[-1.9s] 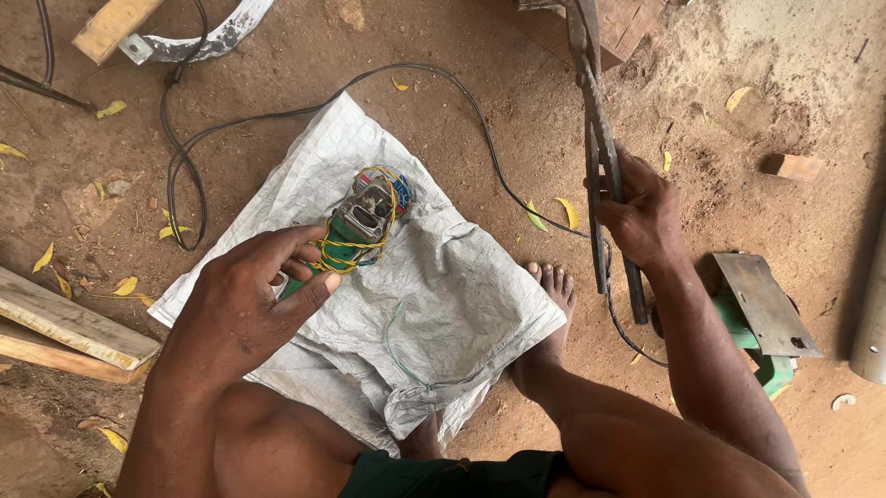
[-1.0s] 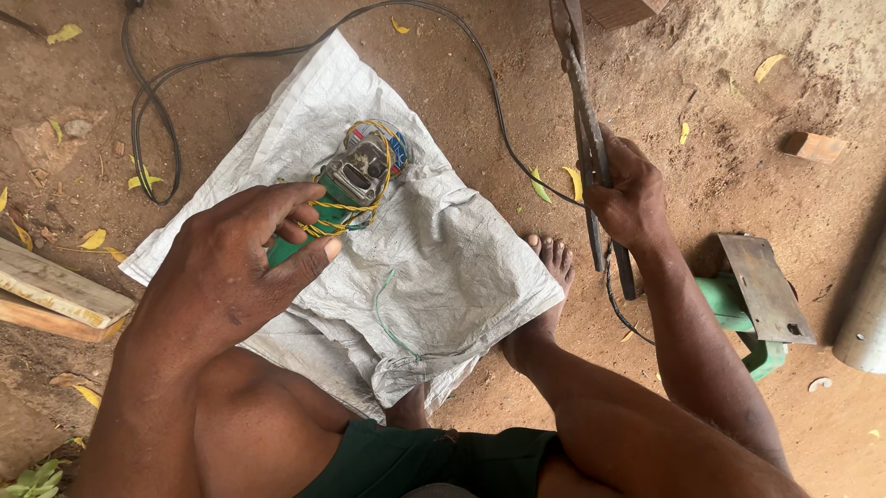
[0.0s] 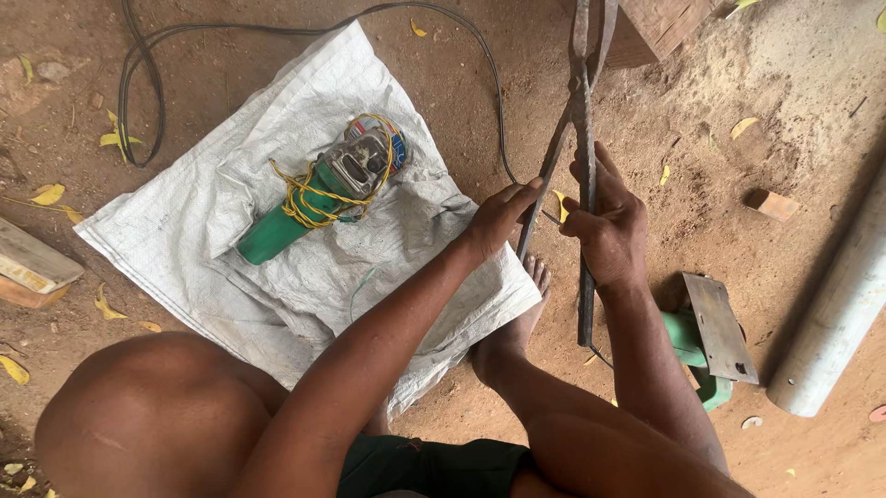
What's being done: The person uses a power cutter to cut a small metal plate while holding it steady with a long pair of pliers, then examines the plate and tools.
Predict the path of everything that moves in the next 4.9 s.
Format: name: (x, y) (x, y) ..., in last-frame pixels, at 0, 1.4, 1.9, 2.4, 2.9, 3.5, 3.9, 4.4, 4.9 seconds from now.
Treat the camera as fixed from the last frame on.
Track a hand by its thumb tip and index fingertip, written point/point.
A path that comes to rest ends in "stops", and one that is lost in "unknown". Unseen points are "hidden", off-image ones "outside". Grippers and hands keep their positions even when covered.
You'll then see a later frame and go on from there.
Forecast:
long metal pliers (tongs): (577, 138) (592, 106) (583, 97) (570, 115) (566, 113) (567, 123) (566, 135) (591, 119) (610, 93)
left hand: (535, 184)/(544, 193) (547, 167)/(540, 177) (552, 180)/(518, 156) (559, 206)/(526, 163) (575, 224)/(542, 153) (575, 225)/(566, 181) (522, 201)/(529, 222) (529, 231)/(530, 239) (364, 249)/(359, 205)
right hand: (573, 228)/(577, 155) (589, 190)/(595, 111) (574, 165)/(591, 96) (557, 146)/(537, 96) (551, 145)/(539, 99) (551, 145)/(551, 95) (559, 186)/(543, 134) (556, 197)/(573, 132) (593, 174)/(596, 106)

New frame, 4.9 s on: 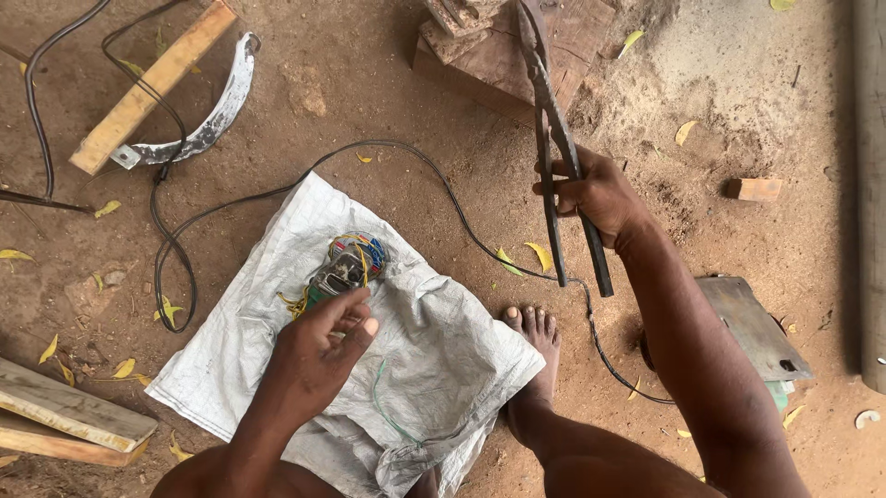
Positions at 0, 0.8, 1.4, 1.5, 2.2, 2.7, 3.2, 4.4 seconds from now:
long metal pliers (tongs): (554, 131) (570, 233) (551, 236) (561, 239) (570, 236) (584, 155) (576, 121) (578, 208)
left hand: (380, 327)/(372, 292) (435, 312)/(429, 270) (447, 305)/(444, 265) (448, 304)/(445, 264) (451, 302)/(447, 262) (428, 313)/(419, 271) (410, 310)/(400, 268) (441, 309)/(436, 266)
right hand: (563, 202)/(550, 144) (581, 296)/(571, 261) (569, 298)/(556, 271) (575, 306)/(563, 271) (579, 297)/(567, 268) (593, 206)/(582, 148) (583, 171)/(571, 130) (580, 274)/(573, 244)

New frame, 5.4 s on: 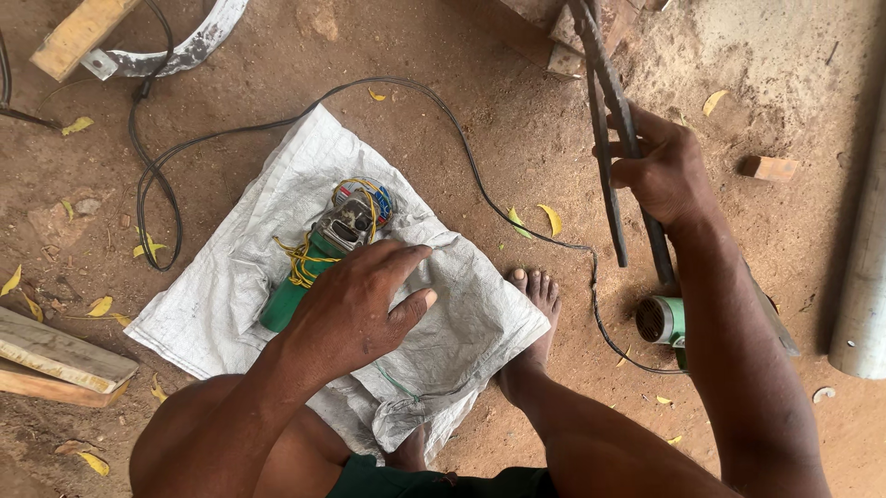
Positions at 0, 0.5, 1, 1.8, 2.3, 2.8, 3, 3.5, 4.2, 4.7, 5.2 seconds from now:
long metal pliers (tongs): (612, 111) (616, 116) (613, 180) (759, 85) (679, 7) outside (743, 66) (612, 226) (568, 209) (556, 208) (535, 193)
dusty square metal plate: hidden hidden hidden hidden outside outside outside (593, 46) (591, 29) stops
left hand: (430, 298)/(424, 251) (426, 296)/(418, 247) (443, 299)/(441, 250) (374, 310)/(364, 264) (225, 365)/(202, 338) (274, 345)/(253, 301) (335, 326)/(318, 280) (484, 322)/(485, 265) (473, 334)/(469, 280) (470, 336)/(466, 284) (463, 336)/(462, 282)
right hand: (609, 170)/(601, 123) (618, 184)/(607, 152) (611, 259)/(610, 215) (765, 157)/(747, 120) (704, 54)/(684, 18) (729, 40)/(709, 13) (735, 148)/(729, 143) (613, 293)/(605, 264) (546, 280)/(563, 229) (544, 283)/(563, 217) (530, 259)/(536, 206)

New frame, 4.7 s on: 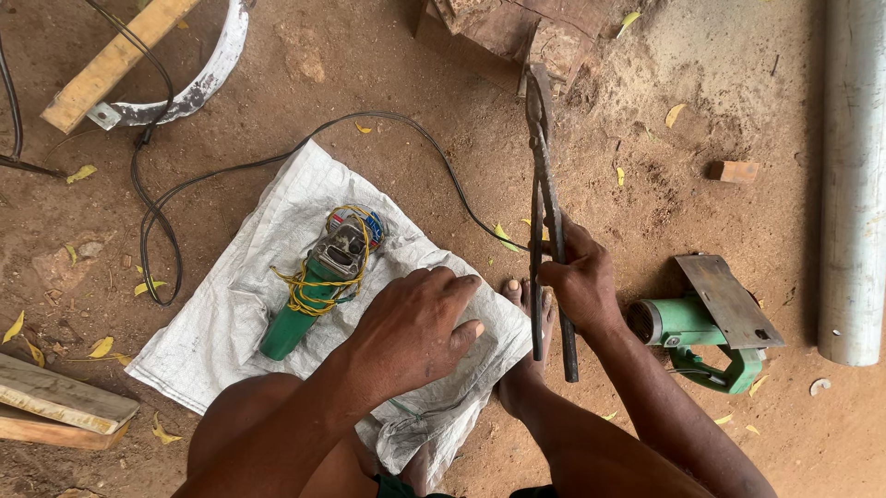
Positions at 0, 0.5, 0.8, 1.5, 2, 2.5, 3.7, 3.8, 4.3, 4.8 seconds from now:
long metal pliers (tongs): (545, 208) (524, 195) (518, 181) (526, 131) (535, 116) (579, 176) (523, 151) (523, 144) (525, 154) (553, 187)
left hand: (479, 329)/(471, 282) (473, 329)/(467, 280) (470, 325)/(463, 274) (458, 315)/(445, 267) (455, 311)/(441, 264) (461, 308)/(450, 262) (450, 309)/(437, 261) (449, 307)/(435, 260) (450, 305)/(437, 259) (462, 305)/(452, 260)
right hand: (542, 278)/(553, 215) (526, 257)/(526, 208) (524, 247)/(517, 198) (526, 195)/(527, 138) (541, 172)/(529, 149) (578, 250)/(567, 204) (533, 216)/(527, 165) (536, 210)/(531, 158) (536, 221)/(522, 181) (547, 267)/(537, 229)

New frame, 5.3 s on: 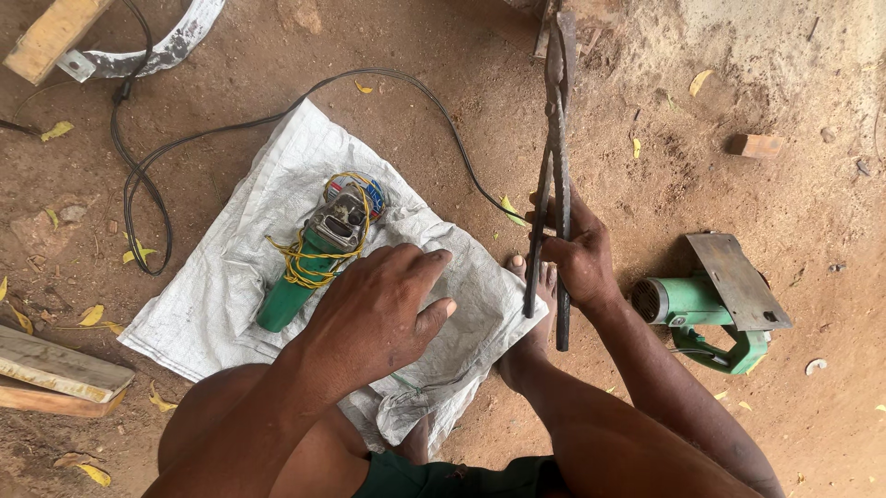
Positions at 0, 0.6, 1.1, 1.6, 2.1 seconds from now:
long metal pliers (tongs): (556, 173) (587, 209) (571, 187) (561, 172) (545, 171)
right hand: (549, 253)/(543, 189) (595, 279)/(591, 222) (577, 248)/(578, 186) (546, 221)/(551, 214) (535, 232)/(535, 210)

